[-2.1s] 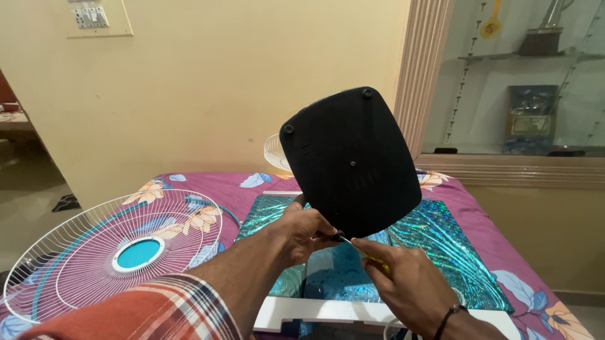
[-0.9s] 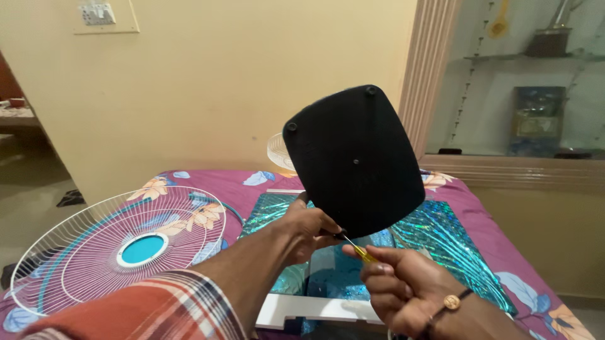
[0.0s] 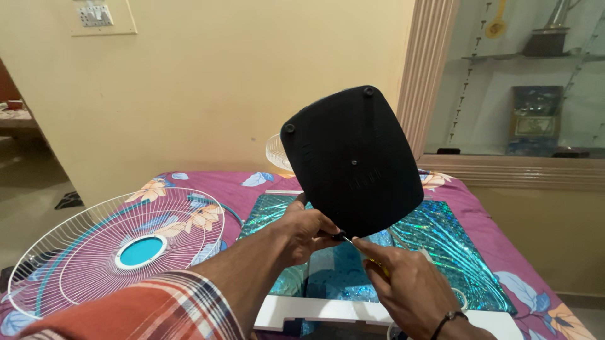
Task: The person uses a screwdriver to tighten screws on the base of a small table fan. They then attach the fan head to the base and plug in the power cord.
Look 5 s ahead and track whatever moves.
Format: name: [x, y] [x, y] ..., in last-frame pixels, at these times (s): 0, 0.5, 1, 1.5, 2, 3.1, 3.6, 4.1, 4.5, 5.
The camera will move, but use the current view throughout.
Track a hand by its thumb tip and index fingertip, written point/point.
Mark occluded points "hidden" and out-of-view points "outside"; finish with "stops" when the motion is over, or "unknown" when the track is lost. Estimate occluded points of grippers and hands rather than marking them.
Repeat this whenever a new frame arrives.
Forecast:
table fan with black and teal base: [353, 162] [354, 164] [352, 160] [354, 164] [352, 165] [347, 162] [353, 164] [352, 165] [357, 168] [364, 169]
yellow-handled screwdriver: [372, 259] [359, 250] [364, 256] [363, 251] [353, 246] [353, 250] [370, 262] [358, 248] [352, 249] [362, 263]
right hand: [365, 265]/[358, 242] [356, 250]/[354, 248] [373, 249]/[352, 257] [367, 266]/[359, 241] [370, 272]/[355, 242] [357, 243]/[342, 246] [366, 269]/[363, 251] [366, 269]/[354, 245] [353, 256]/[346, 250] [376, 255]/[353, 261]

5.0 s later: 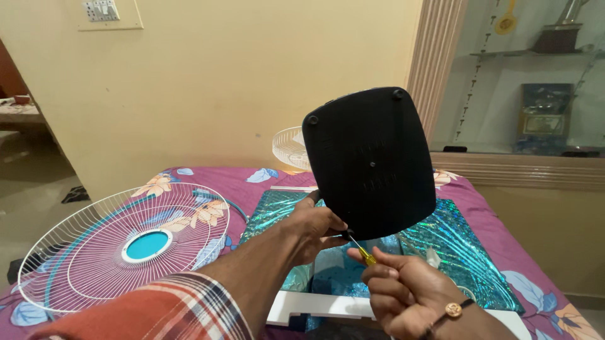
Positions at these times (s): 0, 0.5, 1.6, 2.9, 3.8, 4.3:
yellow-handled screwdriver: [368, 258] [382, 262] [366, 251] [377, 263] [370, 258] [367, 255]
left hand: [342, 224]/[327, 191] [346, 232]/[324, 193] [348, 229]/[346, 216] [345, 225]/[343, 220] [347, 231]/[347, 222] [345, 227]/[333, 218]
right hand: [382, 250]/[358, 255] [385, 277]/[389, 264] [381, 270]/[377, 252] [380, 277]/[378, 256] [382, 282]/[379, 254] [382, 249]/[362, 264]

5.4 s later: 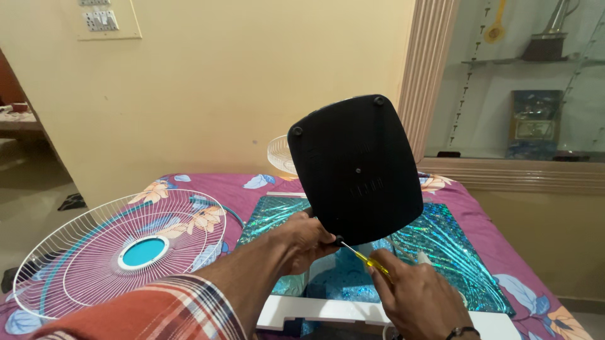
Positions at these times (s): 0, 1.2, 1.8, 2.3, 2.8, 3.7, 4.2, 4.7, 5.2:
left hand: [337, 232]/[340, 228] [337, 237]/[331, 226] [337, 241]/[328, 226] [338, 237]/[338, 227] [343, 238]/[336, 230] [336, 236]/[337, 229] [338, 237]/[337, 225] [337, 237]/[337, 222] [339, 240]/[328, 225]
right hand: [372, 271]/[374, 264] [385, 266]/[373, 287] [373, 271]/[382, 277] [370, 280]/[380, 281] [369, 273]/[380, 279] [367, 263]/[371, 282] [365, 276]/[378, 274] [372, 258]/[354, 273] [372, 266]/[381, 274]

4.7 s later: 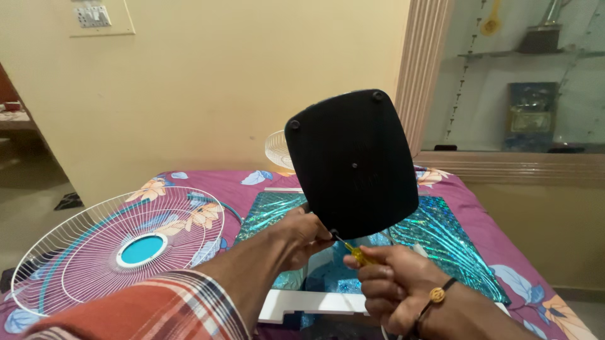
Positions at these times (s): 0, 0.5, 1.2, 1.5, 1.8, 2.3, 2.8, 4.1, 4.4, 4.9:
yellow-handled screwdriver: [357, 255] [370, 254] [365, 254] [358, 255] [363, 259] [363, 257] [361, 257] [361, 258] [364, 257] [358, 256]
left hand: [335, 231]/[334, 216] [337, 234]/[326, 219] [338, 233]/[322, 216] [338, 233]/[332, 214] [337, 231]/[329, 212] [333, 232]/[326, 214] [335, 232]/[321, 213] [334, 229]/[325, 212] [334, 230]/[324, 211] [333, 230]/[319, 213]
right hand: [370, 251]/[352, 266] [370, 259]/[379, 267] [366, 259]/[372, 269] [366, 250]/[356, 265] [373, 253]/[360, 268] [367, 260]/[374, 271] [364, 258]/[372, 277] [361, 261]/[371, 274] [362, 262]/[372, 271] [356, 258]/[366, 273]

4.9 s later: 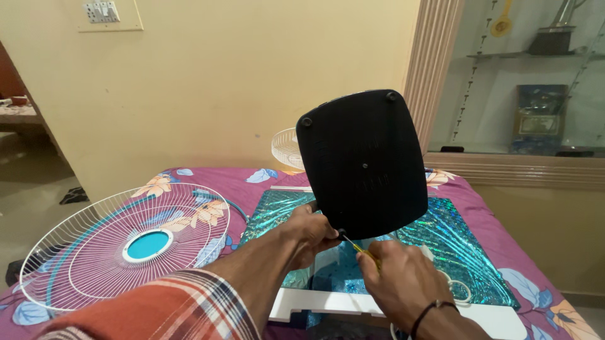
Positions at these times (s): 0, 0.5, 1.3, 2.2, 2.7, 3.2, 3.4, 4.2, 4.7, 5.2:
table fan with black and teal base: [363, 165] [364, 166] [330, 168] [327, 178] [336, 182] [333, 193] [329, 192] [324, 198] [336, 196] [343, 197]
yellow-handled screwdriver: [366, 255] [365, 261] [446, 275] [440, 254] [455, 267] stops
left hand: [340, 229]/[326, 212] [336, 230]/[327, 206] [333, 242]/[323, 221] [282, 169]/[241, 169] [332, 110]/[305, 89] [339, 136]/[308, 126] [316, 139]/[292, 134] [291, 155]/[278, 143] [307, 149]/[279, 133] [318, 151]/[279, 143]
right hand: [364, 257]/[373, 273] [370, 254]/[361, 263] [434, 256]/[424, 265] [432, 260]/[443, 251] [439, 241]/[445, 234] [424, 230]/[429, 224] [417, 231]/[422, 226] [412, 214]/[417, 205] [432, 226]/[433, 217] [386, 196]/[389, 158]

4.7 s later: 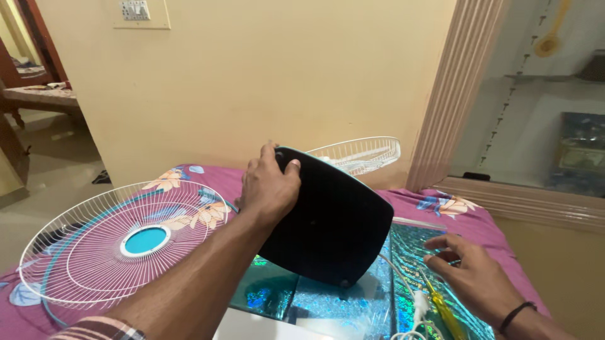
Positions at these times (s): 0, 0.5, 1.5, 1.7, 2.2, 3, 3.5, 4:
table fan with black and teal base: [321, 215] [329, 218] [319, 215] [324, 209] [343, 173] [325, 172] [276, 178] [269, 176]
left hand: [296, 163]/[272, 144] [305, 166]/[270, 154] [334, 287]/[304, 265] [333, 282]/[294, 252] [304, 187]/[313, 200] [277, 162]/[291, 179] [225, 189]/[253, 202] [217, 190]/[227, 209]
right hand: [426, 260]/[430, 250] [373, 222]/[384, 181] [358, 217]/[361, 204] [365, 216]/[363, 206] [384, 193]/[376, 200] [371, 204]/[367, 218] [404, 186]/[414, 169] [381, 182]/[397, 172]

